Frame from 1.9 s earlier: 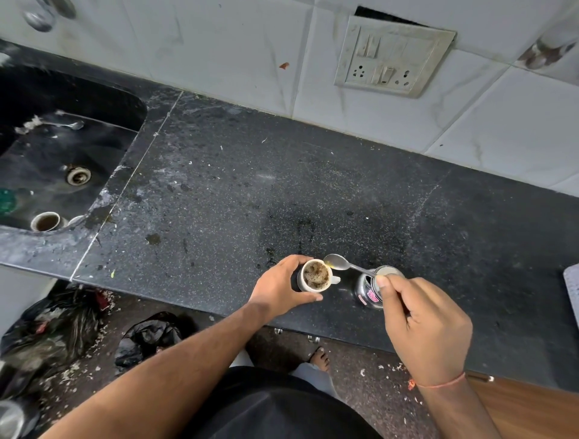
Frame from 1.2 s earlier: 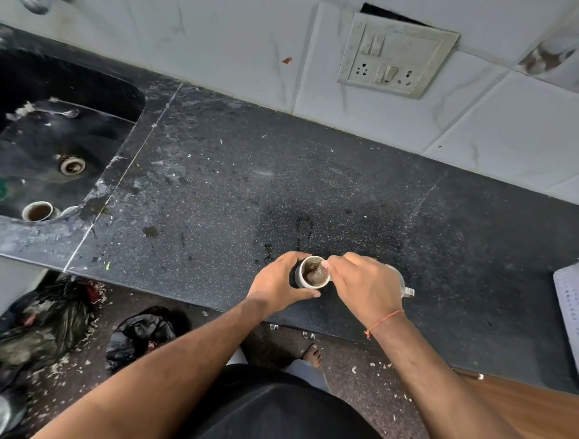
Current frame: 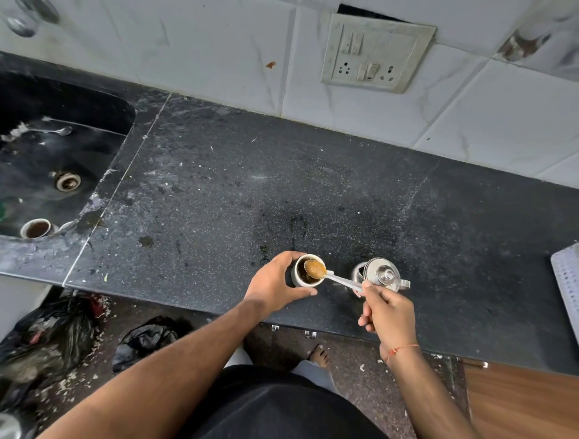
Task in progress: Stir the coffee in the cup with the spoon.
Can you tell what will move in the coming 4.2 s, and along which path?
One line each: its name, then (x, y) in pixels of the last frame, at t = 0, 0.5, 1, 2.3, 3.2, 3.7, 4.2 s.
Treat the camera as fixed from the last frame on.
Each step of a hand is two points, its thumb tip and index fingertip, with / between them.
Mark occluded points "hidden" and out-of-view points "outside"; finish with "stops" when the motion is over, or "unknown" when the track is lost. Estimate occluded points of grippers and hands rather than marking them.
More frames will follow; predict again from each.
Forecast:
steel spoon: (337, 278) (344, 273) (349, 261) (328, 269) (337, 279) (340, 274) (341, 273)
right hand: (365, 284)/(356, 294) (375, 277)/(365, 289) (388, 271)/(383, 280) (340, 264)/(351, 280) (370, 290)/(368, 289) (374, 284)/(373, 284) (374, 284)/(371, 284)

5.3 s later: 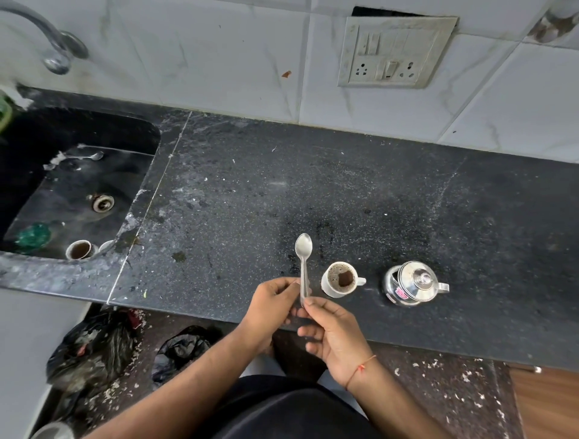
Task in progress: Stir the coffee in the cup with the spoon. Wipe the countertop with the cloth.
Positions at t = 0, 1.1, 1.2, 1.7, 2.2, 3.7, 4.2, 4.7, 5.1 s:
steel spoon: (304, 267) (253, 272) (253, 272) (257, 274) (258, 274) (274, 272) stops
white coffee cup: (340, 280) (340, 280) (340, 280) (340, 280) (340, 280) (338, 279) (340, 278) (347, 242) (344, 218)
left hand: (301, 282)/(310, 289) (256, 288)/(256, 287) (255, 289)/(255, 288) (256, 290)/(256, 289) (258, 292)/(258, 288) (336, 300)/(337, 264) (341, 294)/(343, 269) (344, 260)/(350, 237) (345, 235)/(347, 213)
right hand: (303, 303)/(298, 304) (249, 300)/(248, 310) (250, 301)/(249, 310) (254, 302)/(252, 308) (259, 301)/(256, 303) (337, 296)/(351, 254) (342, 291)/(348, 262) (345, 258)/(355, 232) (340, 233)/(352, 212)

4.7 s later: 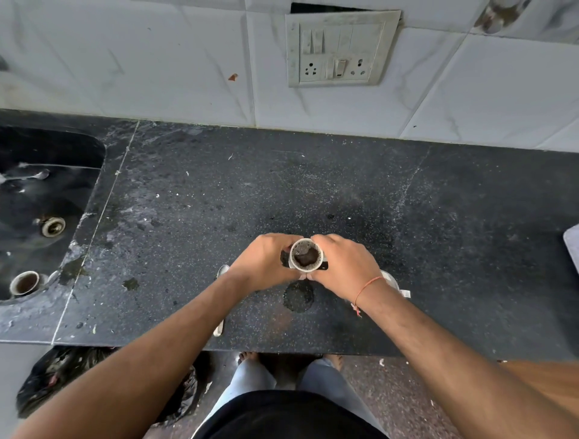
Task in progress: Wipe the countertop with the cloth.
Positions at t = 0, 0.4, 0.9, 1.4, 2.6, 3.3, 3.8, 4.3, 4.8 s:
white coffee cup: (306, 255) (303, 229) stops
small steel pot with lid: (389, 283) (389, 283) (389, 283) (389, 283) (373, 238) (368, 228) stops
left hand: (303, 275)/(308, 250) (305, 248)/(306, 223) (299, 246)/(302, 222) (335, 262)/(326, 205) (377, 260)/(373, 219) (373, 249)/(363, 197) (472, 253)/(478, 202) (574, 300)/outside outside
right hand: (303, 274)/(312, 245) (299, 246)/(310, 222) (298, 245)/(307, 221) (328, 262)/(333, 223) (377, 264)/(377, 212) (378, 250)/(382, 200) (473, 251)/(497, 208) outside outside

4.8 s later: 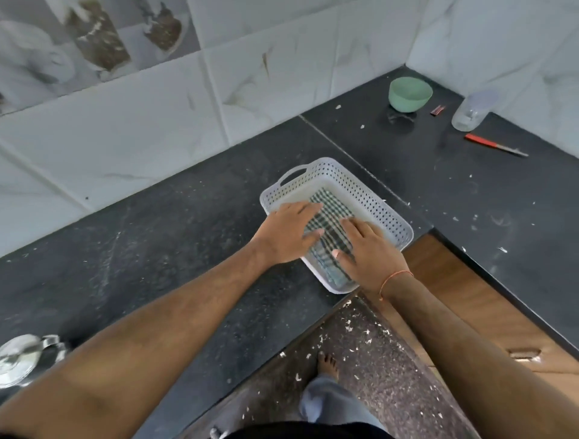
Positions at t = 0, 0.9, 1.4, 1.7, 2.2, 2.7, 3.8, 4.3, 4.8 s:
green checked cloth: (329, 231) (334, 227) (207, 260) (141, 378) (102, 416) (124, 390) outside outside outside
left hand: (319, 230)/(317, 204) (320, 196)/(316, 199) (170, 259)/(165, 242) (84, 395)/(72, 360) outside/(43, 412) (118, 415)/(109, 377) outside outside outside
right hand: (336, 250)/(344, 216) (352, 224)/(361, 233) (241, 227)/(241, 229) (143, 329)/(148, 331) (121, 380)/(118, 350) (132, 412)/(134, 370) outside outside outside

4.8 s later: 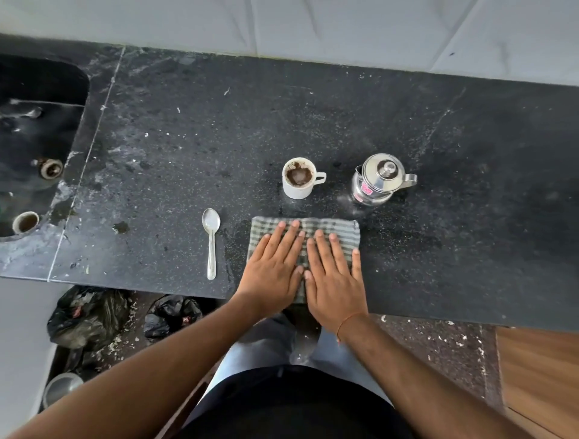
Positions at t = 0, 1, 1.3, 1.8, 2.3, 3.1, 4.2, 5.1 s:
green checked cloth: (304, 253) (395, 271) (369, 254) (353, 262) (313, 274) (316, 272) (318, 248) (371, 261)
left hand: (299, 266)/(296, 233) (398, 288)/(396, 252) (362, 270)/(359, 237) (347, 278)/(345, 243) (301, 306)/(300, 268) (308, 293)/(309, 257) (311, 262)/(313, 228) (366, 278)/(360, 245)
right hand: (310, 272)/(317, 241) (406, 297)/(409, 266) (375, 271)/(381, 241) (363, 285)/(370, 253) (330, 307)/(331, 270) (332, 298)/(336, 263) (326, 264)/(334, 232) (379, 278)/(382, 245)

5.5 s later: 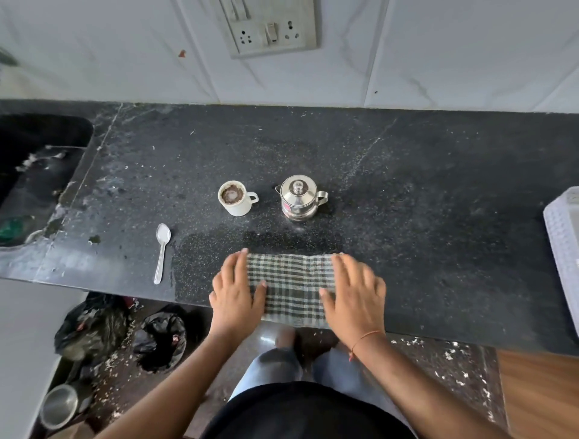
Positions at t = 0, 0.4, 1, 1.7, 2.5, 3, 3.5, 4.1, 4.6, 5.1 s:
green checked cloth: (293, 288) (302, 288) (314, 281) (471, 288) (566, 273) (554, 275) (561, 279) outside stops
left hand: (263, 281)/(245, 252) (272, 284)/(247, 260) (270, 252)/(270, 266) (510, 249)/(507, 254) outside outside outside outside (494, 316)/(484, 265) (337, 281)/(321, 238)
right hand: (324, 292)/(338, 258) (330, 286)/(344, 274) (341, 279)/(344, 280) outside outside outside outside outside (502, 316)/(520, 265) (358, 274)/(359, 229)

